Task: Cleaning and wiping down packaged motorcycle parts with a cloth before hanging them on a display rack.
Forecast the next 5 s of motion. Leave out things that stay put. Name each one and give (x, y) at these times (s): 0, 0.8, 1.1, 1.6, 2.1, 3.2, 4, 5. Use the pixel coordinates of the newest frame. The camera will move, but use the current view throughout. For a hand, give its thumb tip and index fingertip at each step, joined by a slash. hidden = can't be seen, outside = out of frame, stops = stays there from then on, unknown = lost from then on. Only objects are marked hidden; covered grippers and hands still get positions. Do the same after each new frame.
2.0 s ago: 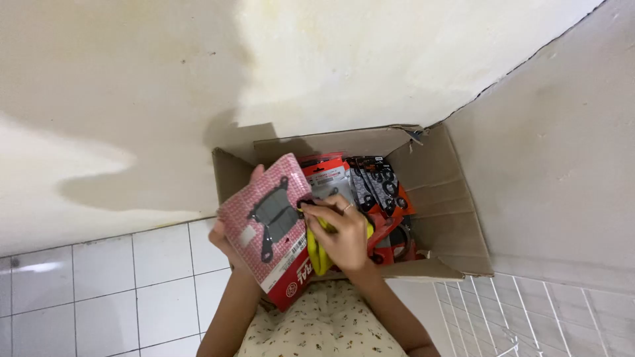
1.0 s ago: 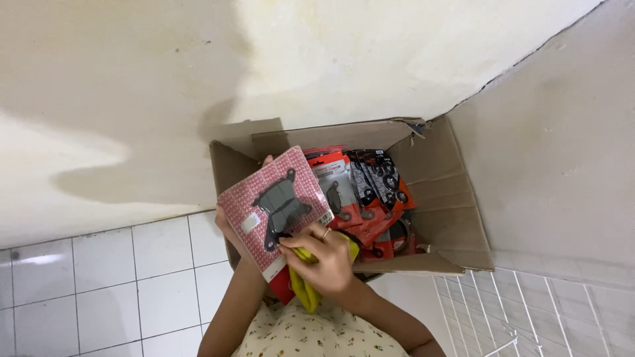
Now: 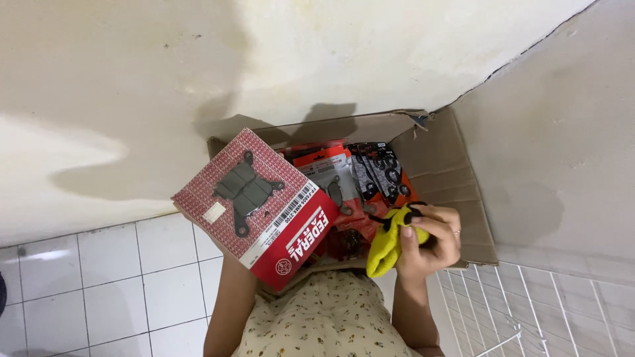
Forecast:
red brake pad package: (256, 207) (255, 201) (265, 209) (281, 210) (266, 208) (289, 205) (300, 209) (278, 223)
yellow cloth: (391, 238) (333, 246) (332, 237) (329, 247) (381, 244) (302, 244) (272, 261) (289, 247)
left hand: (188, 219)/(230, 184) (169, 225)/(215, 192) (163, 227)/(209, 193) (177, 218)/(218, 189) (213, 194)/(254, 166) (247, 211)/(302, 181) (260, 255)/(254, 223) (246, 239)/(283, 191)
right hand: (400, 218)/(408, 216) (328, 217)/(332, 210) (329, 208)/(332, 201) (324, 217)/(326, 210) (402, 218)/(408, 212) (302, 227)/(289, 214) (264, 265)/(260, 236) (300, 220)/(285, 207)

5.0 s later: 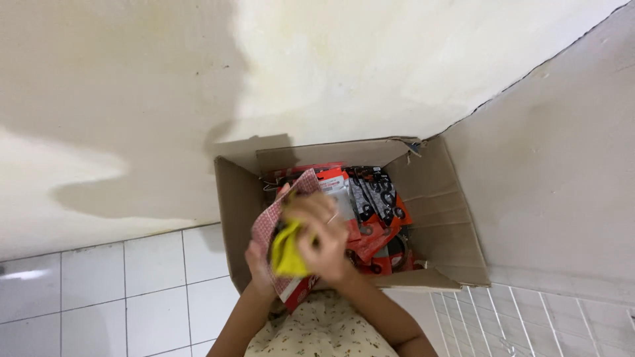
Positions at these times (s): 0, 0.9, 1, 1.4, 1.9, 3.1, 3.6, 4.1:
red brake pad package: (280, 228) (293, 223) (283, 250) (289, 253) (313, 228) (276, 232) (291, 248) (313, 231)
yellow cloth: (291, 250) (285, 257) (303, 236) (301, 240) (286, 261) (313, 248) (321, 238) (292, 288)
left hand: (249, 242)/(284, 199) (244, 244)/(278, 215) (240, 242)/(291, 198) (252, 233)/(290, 218) (261, 222)/(290, 211) (247, 246)/(275, 183) (271, 245)/(302, 193) (265, 216)/(304, 198)
right hand: (301, 224)/(288, 211) (279, 227)/(280, 225) (308, 204)/(307, 202) (299, 210)/(298, 199) (278, 233)/(276, 221) (314, 222)/(324, 220) (317, 212)/(319, 205) (278, 266)/(281, 260)

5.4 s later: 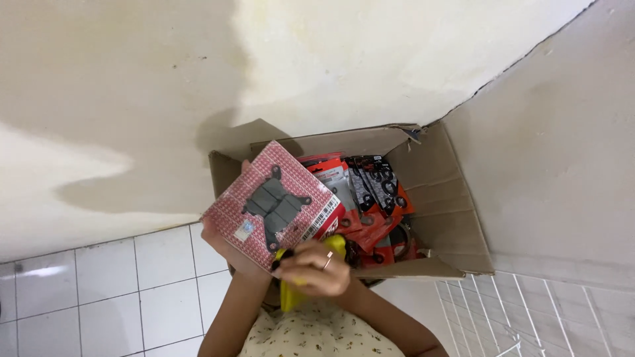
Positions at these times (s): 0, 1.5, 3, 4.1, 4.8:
red brake pad package: (274, 212) (292, 214) (305, 195) (302, 219) (275, 222)
yellow cloth: (302, 276) (346, 235) (278, 242) (280, 283) (317, 259)
left hand: (204, 216)/(252, 166) (226, 204)/(278, 175) (256, 224)/(263, 199) (210, 239)/(246, 186) (196, 236)/(256, 179)
right hand: (279, 275)/(281, 269) (354, 222)/(365, 224) (277, 233)/(263, 199) (265, 263)/(257, 253) (313, 233)/(312, 233)

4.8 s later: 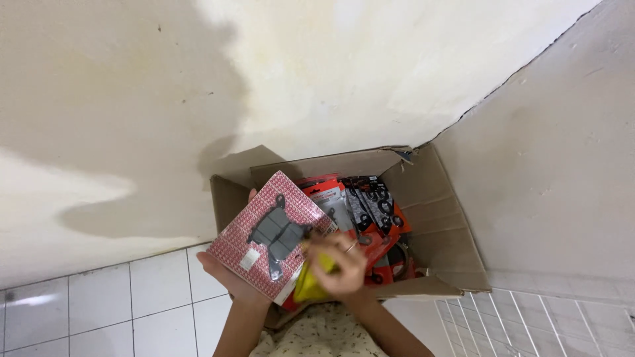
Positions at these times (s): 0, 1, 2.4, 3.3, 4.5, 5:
red brake pad package: (273, 238) (291, 264) (292, 232) (275, 230) (313, 257) (301, 231)
yellow cloth: (315, 275) (323, 251) (288, 296) (315, 264) (372, 266) (345, 247)
left hand: (197, 253)/(255, 197) (233, 249)/(294, 229) (248, 228)/(283, 203) (208, 237)/(257, 187) (267, 223)/(254, 199) (265, 247)/(295, 238)
right hand: (310, 248)/(310, 249) (328, 216)/(324, 212) (272, 279)/(273, 275) (314, 239)/(313, 236) (359, 244)/(364, 239) (343, 214)/(347, 196)

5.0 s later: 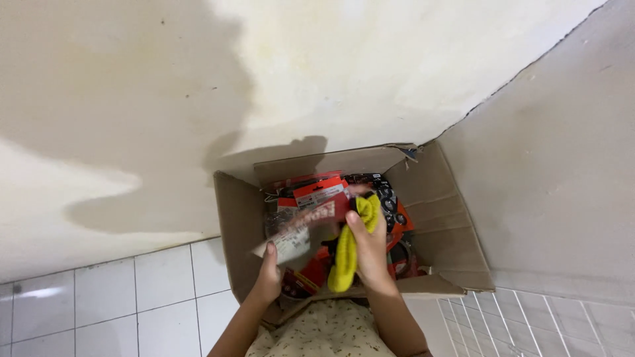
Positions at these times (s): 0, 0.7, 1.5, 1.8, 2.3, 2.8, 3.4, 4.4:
red brake pad package: (306, 226) (313, 227) (306, 231) (309, 225) (299, 239) (296, 242) (313, 220) (293, 231)
yellow cloth: (350, 243) (309, 268) (313, 260) (311, 263) (328, 233) (332, 237) (307, 265) (295, 238)
left hand: (270, 241)/(299, 233) (277, 257)/(308, 248) (282, 265)/(287, 241) (277, 262)/(294, 233) (268, 284)/(292, 228) (260, 276)/(291, 239) (269, 241)/(302, 229) (276, 243)/(298, 232)
right hand: (349, 210)/(353, 192) (286, 240)/(290, 234) (297, 216)/(297, 215) (292, 230)/(292, 224) (328, 198)/(328, 196) (339, 201)/(336, 197) (283, 234)/(281, 226) (295, 254)/(303, 206)

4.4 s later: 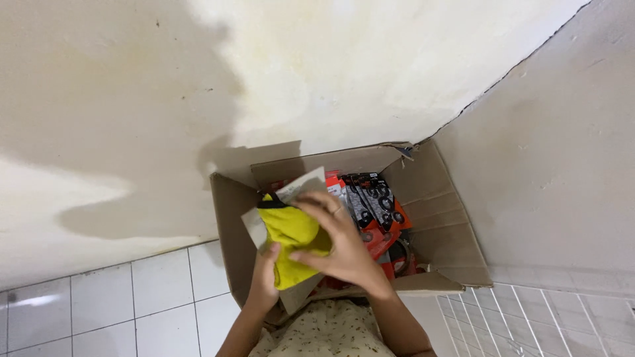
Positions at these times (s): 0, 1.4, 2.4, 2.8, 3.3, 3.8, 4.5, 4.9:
red brake pad package: (290, 233) (306, 231) (268, 233) (273, 236) (251, 218) (276, 217) (313, 222) (286, 233)
yellow cloth: (292, 240) (284, 245) (331, 213) (321, 213) (345, 230) (308, 249) (294, 238) (295, 219)
left hand: (274, 245)/(295, 233) (289, 244)/(291, 232) (219, 257)/(247, 230) (220, 253)/(240, 230) (190, 248)/(213, 209) (217, 245)/(243, 214) (274, 264)/(304, 247) (255, 266)/(282, 238)
right hand: (293, 256)/(298, 207) (277, 259)/(271, 221) (328, 227)/(322, 202) (319, 225)/(308, 209) (323, 249)/(328, 222) (289, 263)/(291, 249) (269, 254)/(281, 233) (293, 236)/(300, 210)

